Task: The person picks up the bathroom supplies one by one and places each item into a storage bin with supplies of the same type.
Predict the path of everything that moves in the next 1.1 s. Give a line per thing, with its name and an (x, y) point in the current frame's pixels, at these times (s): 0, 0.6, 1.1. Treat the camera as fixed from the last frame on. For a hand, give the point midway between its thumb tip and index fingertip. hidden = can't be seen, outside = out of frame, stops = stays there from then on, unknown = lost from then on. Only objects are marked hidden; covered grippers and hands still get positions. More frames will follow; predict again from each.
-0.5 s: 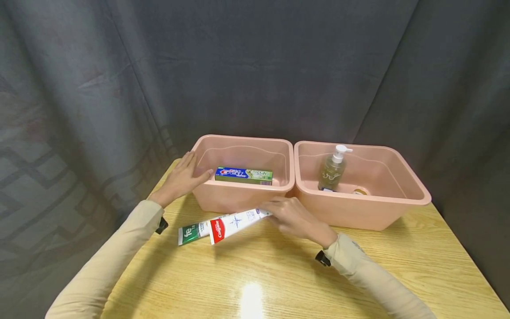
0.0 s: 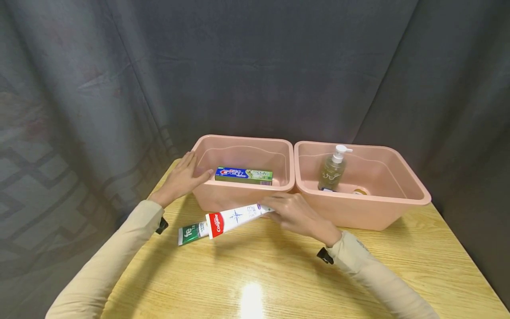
white and red Colgate toothpaste tube: (237, 217) (237, 212) (238, 197)
right hand: (266, 210) (268, 204) (269, 193)

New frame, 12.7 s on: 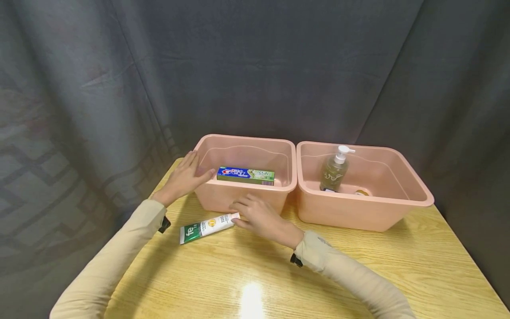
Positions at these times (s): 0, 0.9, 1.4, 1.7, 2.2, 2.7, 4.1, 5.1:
right hand: (232, 217) (231, 222) (229, 225) (229, 225) (228, 228) (228, 228) (230, 227) (233, 220)

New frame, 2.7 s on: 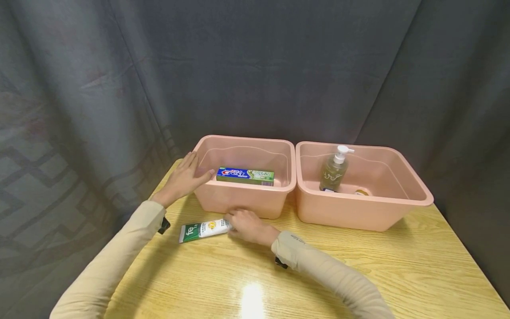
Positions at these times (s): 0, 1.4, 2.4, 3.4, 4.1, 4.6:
green and white fe toothpaste tube: (208, 229) (210, 228) (213, 223) (214, 218) stops
right hand: (227, 229) (230, 227) (232, 221) (236, 217) (238, 214) (238, 213)

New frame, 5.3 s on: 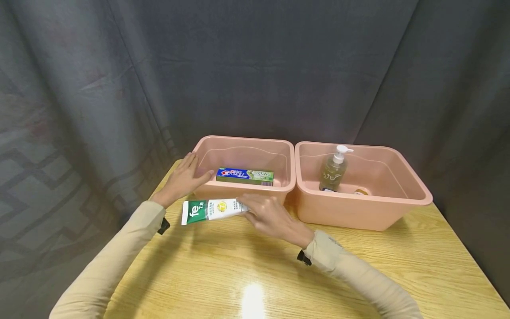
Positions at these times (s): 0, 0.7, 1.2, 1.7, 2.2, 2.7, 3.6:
green and white fe toothpaste tube: (216, 209) (218, 197) (224, 187) (231, 178) (238, 172) (243, 168) (243, 166)
right hand: (239, 208) (245, 198) (251, 190) (257, 182) (263, 176) (267, 171) (264, 169)

